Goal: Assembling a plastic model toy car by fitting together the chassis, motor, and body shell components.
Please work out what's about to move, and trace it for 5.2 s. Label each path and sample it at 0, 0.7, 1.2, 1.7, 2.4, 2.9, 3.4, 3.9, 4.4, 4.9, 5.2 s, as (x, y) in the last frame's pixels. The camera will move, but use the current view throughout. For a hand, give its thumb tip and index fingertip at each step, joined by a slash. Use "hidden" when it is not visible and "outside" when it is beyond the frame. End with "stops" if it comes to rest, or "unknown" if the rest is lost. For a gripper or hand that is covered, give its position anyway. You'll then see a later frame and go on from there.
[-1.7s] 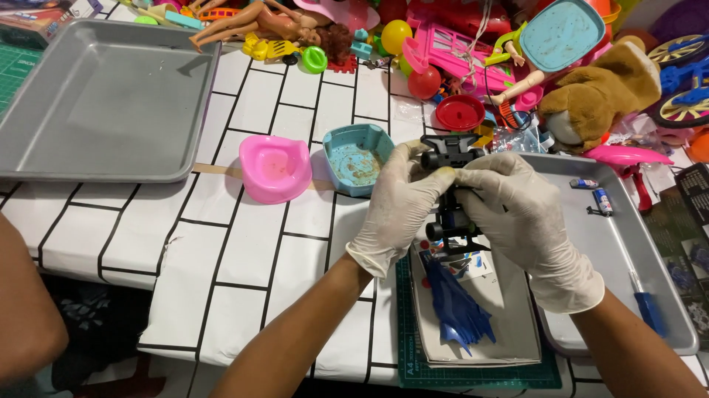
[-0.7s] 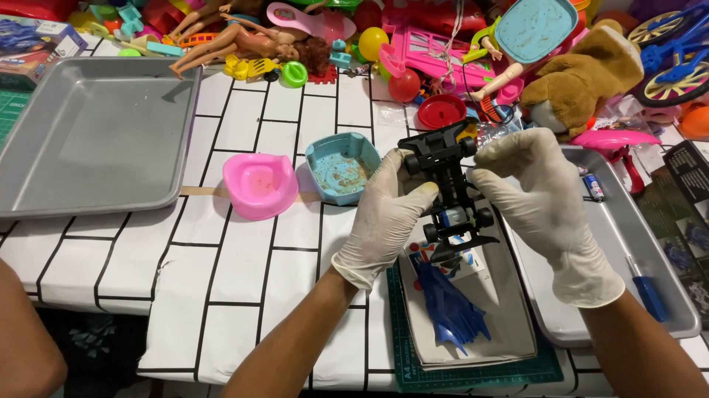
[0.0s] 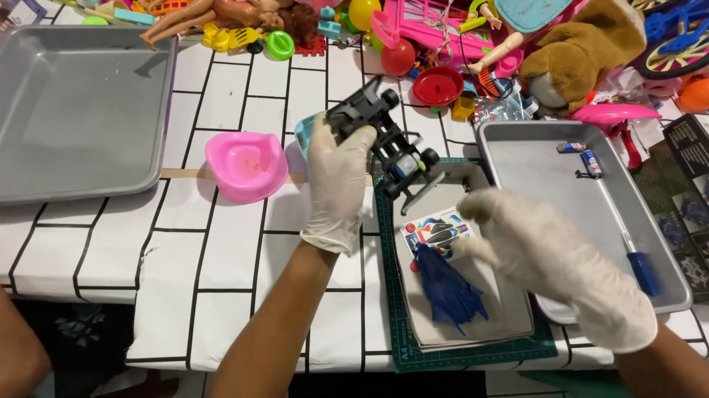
black toy car chassis: (385, 142) (378, 138) (384, 143) (410, 165) (412, 161) (414, 175) (419, 172) (418, 174) (430, 166) (368, 120) (376, 124)
blue car body shell: (449, 290) (460, 252) (449, 265) (438, 176) (434, 176) (424, 175) (427, 174) (428, 174) (437, 162) (377, 124) (383, 127)
left hand: (369, 128)/(350, 103) (343, 115)/(344, 107) (350, 117)/(349, 110) (381, 134)/(391, 121) (417, 145)/(412, 132) (414, 149)/(398, 132) (414, 150)/(400, 135) (415, 149)/(397, 137) (455, 170)/(450, 164) (394, 133)/(380, 109) (412, 136)/(363, 106)
right hand: (451, 247)/(460, 210) (466, 288)/(456, 219) (466, 302)/(445, 236) (452, 221)/(442, 149) (439, 226)/(433, 154) (508, 195)/(507, 224) (632, 237)/(507, 249) (475, 210)/(474, 175) (455, 214)/(460, 169) (476, 200)/(475, 189) (476, 183)/(479, 171)

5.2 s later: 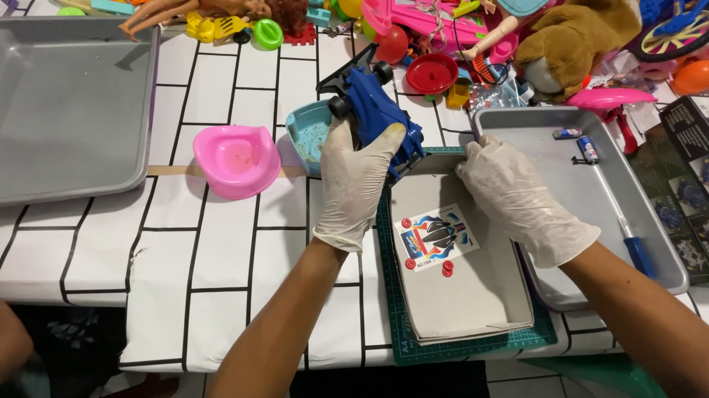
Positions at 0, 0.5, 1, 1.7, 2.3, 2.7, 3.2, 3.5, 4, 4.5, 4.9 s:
black toy car chassis: (373, 113) (383, 115) (397, 129) (406, 138) (404, 135) (408, 134) (402, 134) (405, 137) (405, 136) (409, 139) (407, 133)
blue car body shell: (381, 115) (390, 116) (404, 129) (412, 137) stops
left hand: (411, 123)/(360, 94) (408, 126)/(399, 120) (423, 129)/(398, 106) (426, 138)/(401, 119) (423, 137)/(400, 117) (431, 142)/(402, 114) (425, 137)/(401, 112) (425, 138)/(406, 121) (429, 140)/(408, 120) (431, 142)/(408, 118) (426, 139)/(399, 115)
right hand: (475, 171)/(478, 159) (470, 180)/(461, 169) (454, 158)/(464, 155) (463, 155)/(476, 161) (467, 155)/(471, 149) (467, 156)/(475, 145) (459, 154)/(468, 148) (458, 151)/(470, 151) (461, 155)/(477, 145) (459, 153)/(476, 153) (457, 152)/(478, 146)

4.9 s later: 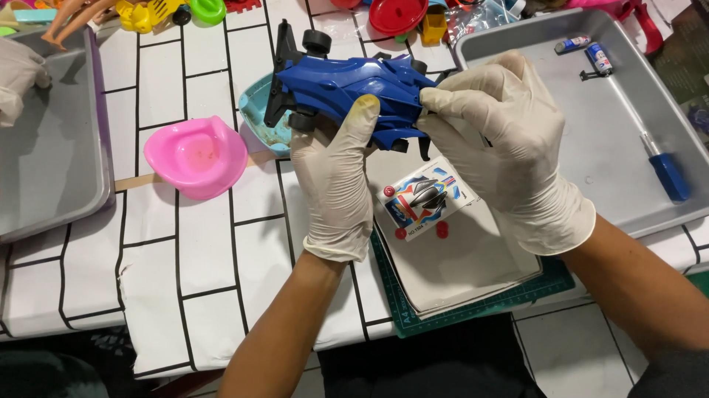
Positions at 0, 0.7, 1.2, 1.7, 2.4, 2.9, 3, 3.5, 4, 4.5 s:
black toy car chassis: (349, 95) (350, 95) (352, 95) (355, 93) (364, 100) (352, 110) (354, 112) (347, 106) stops
blue car body shell: (356, 93) (356, 93) (358, 94) (362, 90) (371, 98) (359, 108) (361, 109) (354, 102) stops
small black body clip: hidden (426, 113) (426, 113) (435, 101) hidden hidden hidden (432, 104) (424, 126) (420, 123)
left hand: (369, 99)/(339, 75) (371, 98)/(345, 68) (372, 100)/(357, 78) (373, 99)/(351, 70) (389, 116)/(361, 66) (370, 119)/(370, 87) (370, 117)/(369, 90) (353, 108)/(354, 84) (342, 105)/(347, 80) (358, 102)/(363, 84)
right hand: (414, 106)/(432, 95) (413, 110)/(424, 90) (421, 106)/(427, 87) (438, 111)/(445, 62) (449, 106)/(459, 86) (433, 124)/(442, 123) (438, 122)/(449, 121) (433, 118)/(455, 105) (425, 121)/(430, 106) (429, 124)/(438, 117)

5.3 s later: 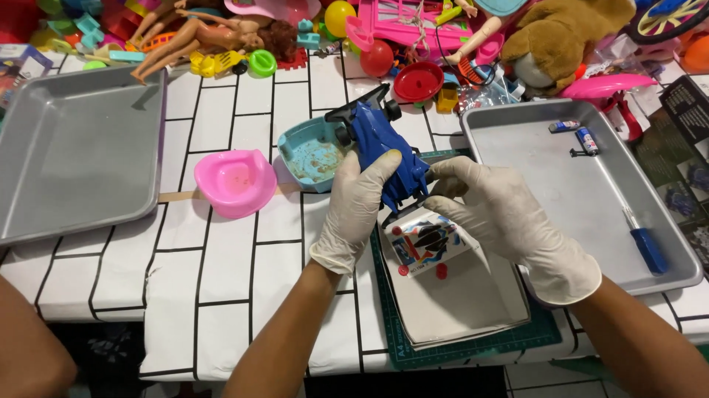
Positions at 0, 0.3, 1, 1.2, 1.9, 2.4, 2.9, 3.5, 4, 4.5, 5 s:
black toy car chassis: (381, 150) (364, 141) (374, 146) (379, 149) (388, 155) (389, 155) (382, 153) (352, 136) (362, 134) (377, 139) (378, 142)
blue car body shell: (387, 149) (368, 141) (377, 145) (383, 147) (392, 154) (392, 153) (386, 151) (356, 134) (366, 132) (382, 136) (383, 139)
small red guide roller: (441, 268) (441, 268) (448, 200) (445, 187) (446, 196) (441, 197) (438, 189) (407, 167) (408, 143) (426, 141) (426, 148)
small red guide roller: (397, 231) (397, 231) (397, 231) (397, 231) (397, 231) (397, 231) (397, 231) (412, 218) (426, 207) stops
left hand: (395, 151)/(398, 149) (376, 140)/(377, 134) (386, 145)/(386, 146) (392, 150)/(396, 144) (400, 157)/(405, 151) (400, 158)/(405, 151) (394, 153)/(398, 147) (374, 133)/(354, 113) (379, 136)/(358, 121) (398, 147)/(365, 123) (400, 147)/(368, 119)
right hand: (429, 207)/(429, 172) (443, 226)/(439, 205) (455, 213)/(442, 193) (452, 193)/(446, 183) (455, 195)/(447, 187) (451, 193)/(446, 190) (450, 191)/(440, 175) (400, 238)/(398, 231) (433, 206)/(425, 192) (425, 201)/(428, 184) (428, 203)/(432, 188)

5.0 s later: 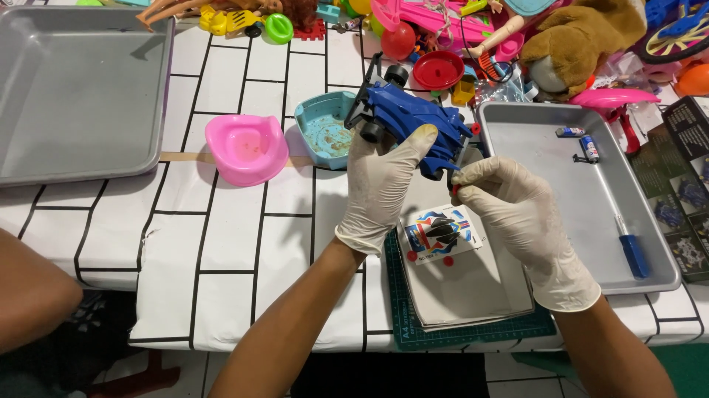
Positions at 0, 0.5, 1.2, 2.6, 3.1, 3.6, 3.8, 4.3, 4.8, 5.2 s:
black toy car chassis: (412, 122) (416, 120) (391, 108) (469, 196) stops
blue car body shell: (418, 119) (420, 118) (396, 107) (471, 196) stops
small red guide roller: (475, 129) (476, 129) (454, 126) (491, 254) (491, 256) stops
small red guide roller: (455, 189) (451, 192) (422, 181) (431, 252) (434, 252) (431, 253) (431, 254) (429, 253) stops
small red guide roller: (412, 255) (412, 255) (412, 255) (515, 141) stops
left hand: (440, 129)/(401, 98) (440, 125)/(404, 94) (406, 108)/(401, 93) (483, 195)/(474, 192) (486, 195)/(478, 197) (486, 198)/(478, 188) (486, 197)/(478, 191) (484, 193)/(476, 191) stops
right hand: (453, 190)/(459, 176) (448, 193)/(455, 179) (418, 261)/(403, 248) (520, 140)/(518, 130) (520, 143)/(517, 132) (517, 149)/(519, 144) (520, 147)/(516, 130) (518, 145)/(511, 132) stops

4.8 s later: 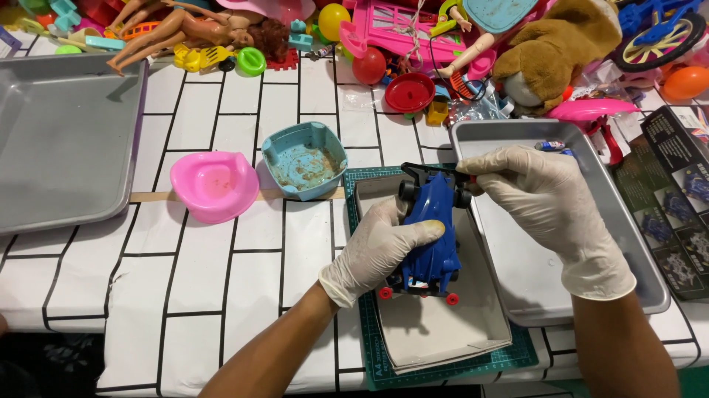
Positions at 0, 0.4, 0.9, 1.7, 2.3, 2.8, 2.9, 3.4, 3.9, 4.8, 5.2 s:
black toy car chassis: (429, 231) (428, 230) (429, 231) (410, 206) (382, 183) (433, 257) (432, 260) (431, 264) (430, 263) (421, 197) (435, 206)
blue car body shell: (431, 231) (430, 230) (431, 231) (413, 204) (385, 182) (435, 259) (434, 261) (434, 265) (435, 263) (427, 198) (441, 206)
small red guide roller: (452, 298) (453, 298) (454, 298) (451, 263) (422, 239) (433, 335) (430, 338) (430, 338) (429, 334) hidden hidden
small red guide roller: (385, 293) (385, 292) (386, 293) (386, 275) (361, 251) (371, 300) (371, 302) (374, 303) (373, 301) hidden hidden
small red guide roller: (473, 179) (471, 177) (469, 178) (436, 140) (398, 122) (490, 223) (491, 230) hidden hidden (416, 132) (435, 143)
small red guide roller: hidden hidden hidden (425, 292) (431, 247) (437, 204) (438, 195) (432, 198) (429, 194) (369, 167) (388, 175)
left hand: (443, 227)/(442, 223) (442, 224)/(440, 226) (441, 224)/(438, 225) (417, 193)/(429, 197) (377, 165)/(337, 138) (442, 243)/(452, 202) (443, 248)/(456, 210) (442, 250)/(449, 218) (440, 247)/(446, 216) (415, 192)/(407, 170) (445, 215)/(423, 184)
right hand: (475, 178)/(466, 166) (473, 178)/(462, 165) (467, 183)/(464, 166) (509, 173)/(513, 161) (431, 308)/(439, 311) (449, 190)/(442, 181) (447, 191)/(437, 185) (440, 187)/(428, 192) (437, 199)/(420, 186) (421, 263)/(448, 196) (433, 248)/(456, 204)

